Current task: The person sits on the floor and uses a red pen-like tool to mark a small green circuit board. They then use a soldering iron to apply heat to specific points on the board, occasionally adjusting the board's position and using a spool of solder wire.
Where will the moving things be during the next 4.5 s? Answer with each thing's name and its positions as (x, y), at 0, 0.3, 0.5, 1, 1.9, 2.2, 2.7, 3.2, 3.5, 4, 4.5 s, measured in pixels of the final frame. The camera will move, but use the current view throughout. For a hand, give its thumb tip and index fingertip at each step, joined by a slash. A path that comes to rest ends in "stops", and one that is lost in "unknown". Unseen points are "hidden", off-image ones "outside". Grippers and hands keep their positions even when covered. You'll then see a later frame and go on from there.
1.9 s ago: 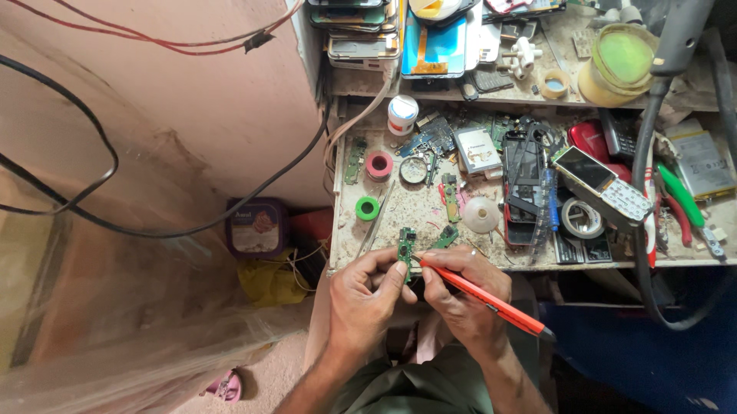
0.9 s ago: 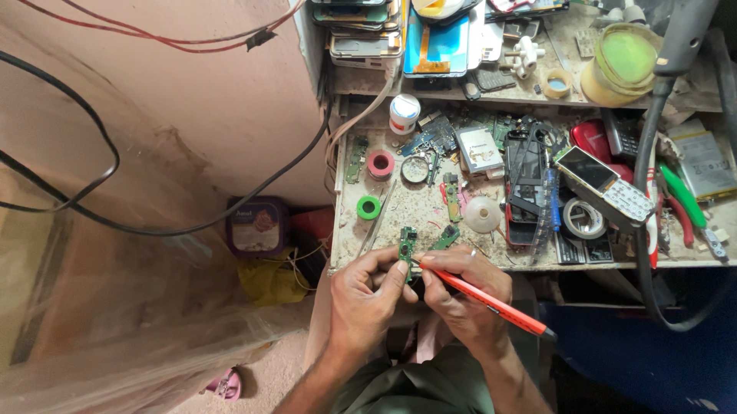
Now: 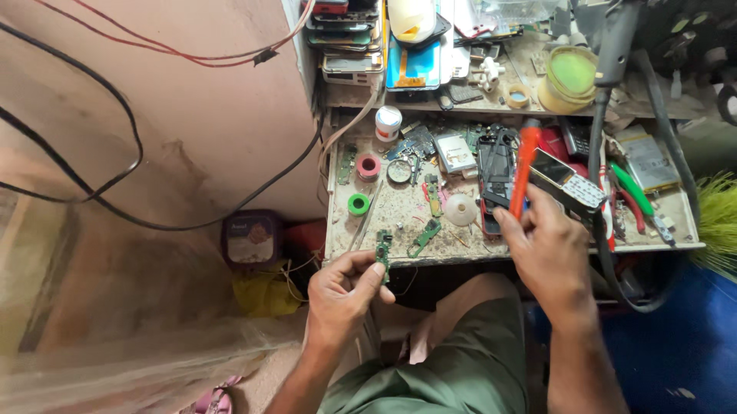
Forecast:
small green circuit board: (382, 254) (375, 257) (375, 257) (374, 254) (388, 255) (389, 257) (392, 257) (388, 257) (396, 264) (401, 268) (389, 280)
orange-red utility knife: (524, 170) (492, 159) stops
left hand: (379, 269)/(382, 256) (372, 272)/(374, 263) (371, 270)/(373, 261) (370, 266)/(372, 256) (388, 270)/(388, 258) (387, 272)/(387, 258) (390, 275)/(390, 259) (386, 270)/(391, 256) (392, 278)/(396, 267) (375, 283)/(373, 258) (382, 285)/(388, 280)
right hand: (499, 215)/(520, 192) (493, 188)/(507, 180) (410, 227)/(415, 221) (400, 230)/(407, 228) (406, 258)/(403, 253) (404, 259)/(402, 255) (405, 261)/(402, 252) (410, 260)/(398, 251) (413, 247)/(406, 244) (411, 242)/(414, 253) (403, 258)/(401, 266)

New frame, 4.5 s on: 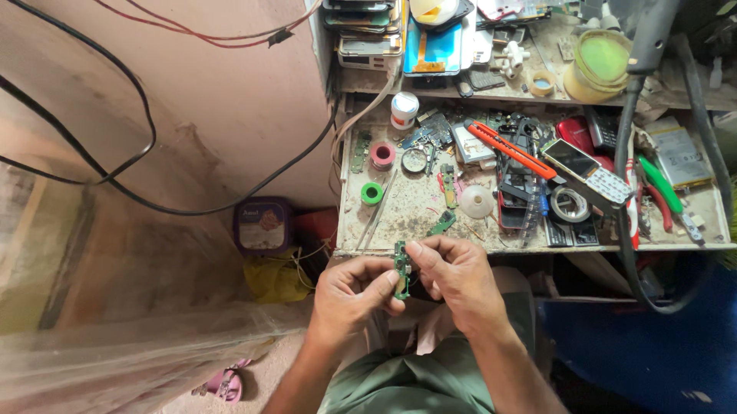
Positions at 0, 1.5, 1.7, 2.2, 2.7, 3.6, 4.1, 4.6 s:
small green circuit board: (401, 270) (402, 272) (402, 271) (401, 271) (401, 271) (409, 278) (409, 283) (387, 274)
left hand: (393, 275)/(400, 269) (397, 278)/(400, 271) (396, 278)/(398, 271) (392, 277)/(397, 270) (393, 277)/(398, 271) (391, 304)/(411, 273) (392, 305)/(412, 279) (386, 281)/(389, 280)
right hand: (416, 247)/(413, 256) (417, 276)/(410, 280) (422, 273)/(413, 274) (428, 271)/(416, 274) (429, 271)/(417, 275) (420, 250)/(420, 262) (414, 256)/(416, 269) (407, 282)/(398, 284)

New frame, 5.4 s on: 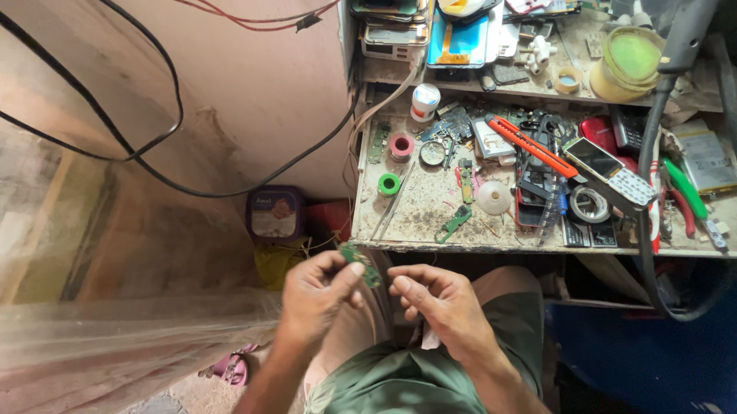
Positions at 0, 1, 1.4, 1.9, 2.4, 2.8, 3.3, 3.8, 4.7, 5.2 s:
small green circuit board: (360, 266) (341, 242) (345, 240) stops
orange-red utility knife: (533, 148) (533, 148) (533, 148) (533, 148) (533, 148) (533, 148) (538, 117) (493, 139) (499, 151) (429, 259)
left hand: (358, 268)/(361, 269) (340, 241)/(336, 250) (344, 241)/(334, 250) (346, 237)/(334, 244) stops
right hand: (404, 283)/(391, 275) (459, 291)/(449, 293) (459, 292)/(449, 292) (460, 291)/(450, 290) (462, 292)/(452, 288) (525, 235)/(526, 228) (528, 134)/(544, 114) (473, 131)/(473, 125) (486, 141)/(476, 143) (412, 267)/(413, 251)

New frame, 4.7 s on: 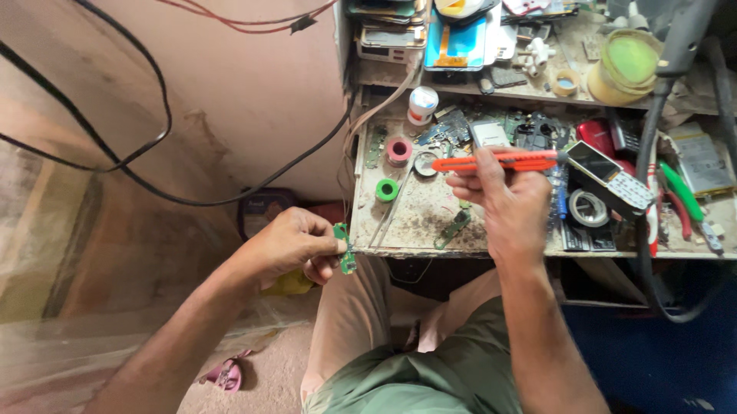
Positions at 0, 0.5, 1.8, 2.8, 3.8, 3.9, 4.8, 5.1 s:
orange-red utility knife: (497, 162) (429, 270) (407, 291) (404, 288) (406, 286) (406, 286) (417, 267) (415, 269)
right hand: (485, 152)/(474, 153) (411, 279)/(412, 262) (402, 302)/(392, 288) (398, 296)/(389, 283) (397, 292)/(387, 280) (398, 293)/(387, 280) (401, 267)/(401, 251) (399, 271)/(399, 254)

